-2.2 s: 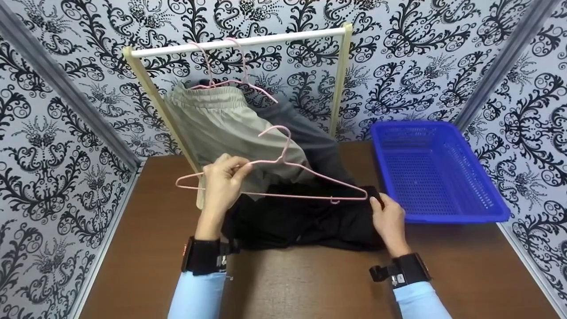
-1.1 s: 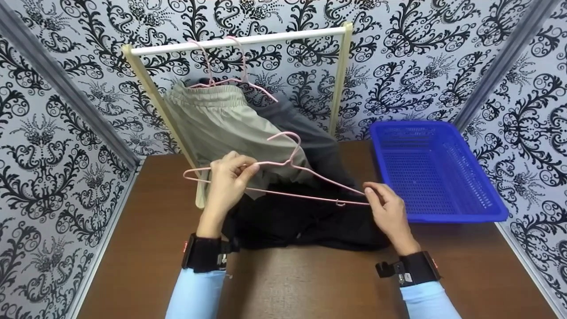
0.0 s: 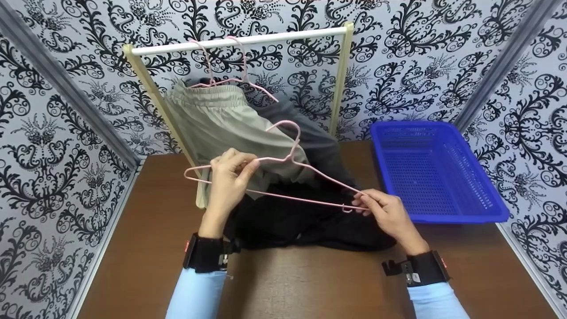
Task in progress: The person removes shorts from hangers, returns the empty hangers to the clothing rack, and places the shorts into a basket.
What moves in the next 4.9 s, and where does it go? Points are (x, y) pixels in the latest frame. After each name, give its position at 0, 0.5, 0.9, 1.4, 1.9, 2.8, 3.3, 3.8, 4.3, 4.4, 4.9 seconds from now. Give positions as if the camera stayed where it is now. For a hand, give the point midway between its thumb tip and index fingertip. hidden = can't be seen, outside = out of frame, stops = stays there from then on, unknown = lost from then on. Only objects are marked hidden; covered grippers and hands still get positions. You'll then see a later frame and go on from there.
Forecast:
pink wire hanger: (287, 171) (300, 159) (317, 137) (352, 115) (380, 102) (368, 92) (346, 83) (335, 80) (327, 84) (327, 85) (323, 90)
left hand: (260, 164) (259, 152) (255, 150) (254, 153) (257, 158) (258, 164) (258, 166) (260, 169) (260, 174) stops
right hand: (361, 200) (376, 193) (386, 186) (404, 178) (421, 177) (419, 159) (409, 144) (401, 135) (393, 135) (392, 136) (390, 139)

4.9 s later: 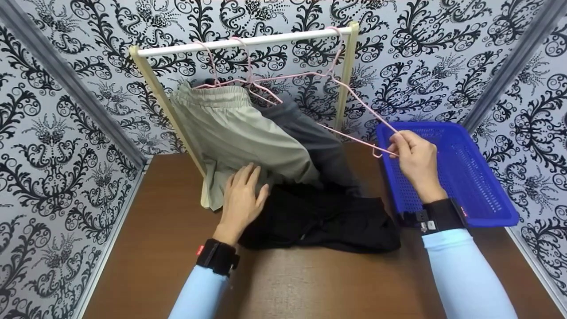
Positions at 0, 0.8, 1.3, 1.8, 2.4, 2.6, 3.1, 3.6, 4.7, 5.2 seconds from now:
black shorts: (313, 222) (313, 222) (313, 222) (313, 222) (313, 222) (313, 222) (313, 222) (311, 219) (322, 228) (332, 231)
left hand: (264, 178) (269, 176) (272, 179) (283, 188) (291, 197) (292, 200) (290, 207) (288, 210) (285, 211) (294, 215)
right hand: (395, 140) (419, 130) (400, 156) (362, 190) (330, 211) (326, 212) (320, 215) (317, 216) (332, 216) (353, 212)

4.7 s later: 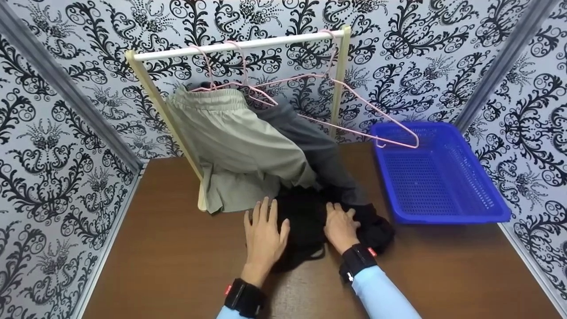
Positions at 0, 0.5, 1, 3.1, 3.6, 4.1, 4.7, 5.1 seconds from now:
black shorts: (319, 228) (329, 230) (340, 220) hidden hidden (437, 166) (421, 173) (411, 178)
left hand: (282, 212) (291, 215) (304, 216) (319, 209) stops
right hand: (329, 216) (350, 212) (372, 207) unknown

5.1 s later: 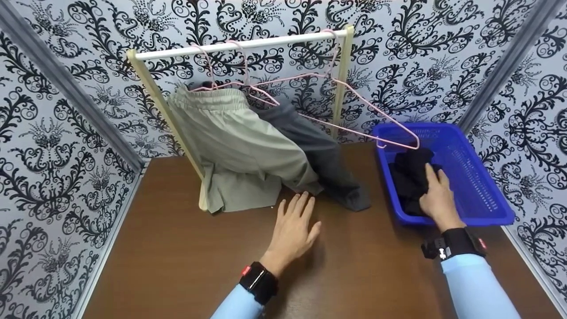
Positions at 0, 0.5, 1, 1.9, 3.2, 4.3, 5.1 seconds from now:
left hand: (318, 211) (315, 212) (310, 212) (284, 194) (238, 149) (217, 121) (214, 122)
right hand: (431, 182) (418, 192) (413, 186) (377, 177) (343, 176) (308, 152) (291, 148)

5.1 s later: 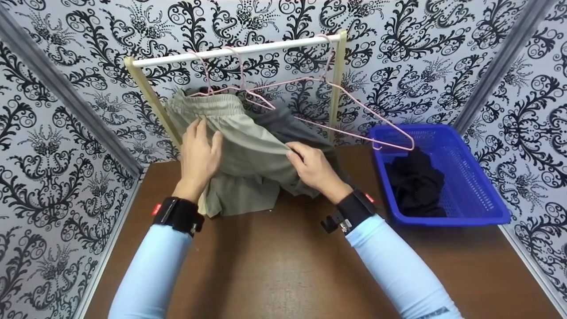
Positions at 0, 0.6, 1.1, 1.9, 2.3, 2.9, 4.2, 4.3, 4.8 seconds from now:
khaki shorts: (241, 152) (242, 153) (244, 152) (250, 150) (256, 153) (269, 166) (285, 193) (286, 194) (287, 200)
pink wire hanger: (211, 92) (211, 92) (212, 92) (229, 85) (241, 90) (260, 104) (290, 147) (292, 148) (296, 159)
left hand: (211, 127) (210, 127) (206, 127) (203, 127) (202, 129) (200, 132) (218, 156) (219, 158) (226, 168)
right hand: (287, 151) (290, 150) (299, 141) (321, 143) (332, 149) (354, 154) (379, 188) (380, 191) (380, 202)

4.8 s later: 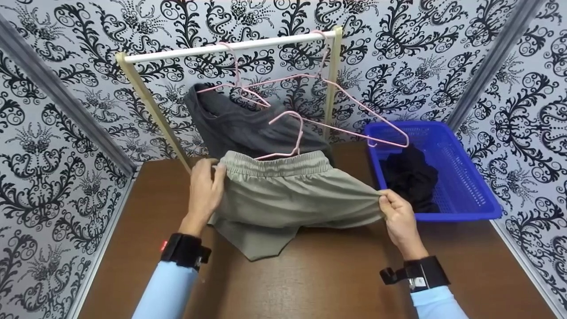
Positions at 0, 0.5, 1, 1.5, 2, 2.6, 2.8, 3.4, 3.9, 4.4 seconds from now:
khaki shorts: (283, 198) (286, 203) (285, 208) (289, 215) (287, 217) stops
pink wire hanger: (292, 156) (296, 163) (301, 173) (312, 185) (317, 189) (319, 189) (322, 190) (320, 190) stops
left hand: (222, 165) (226, 173) (228, 176) (238, 179) (238, 178) (238, 177) (239, 180) (242, 184) stops
right hand: (376, 198) (376, 206) (365, 205) (334, 185) (335, 194) (338, 205) (336, 207) (337, 203) stops

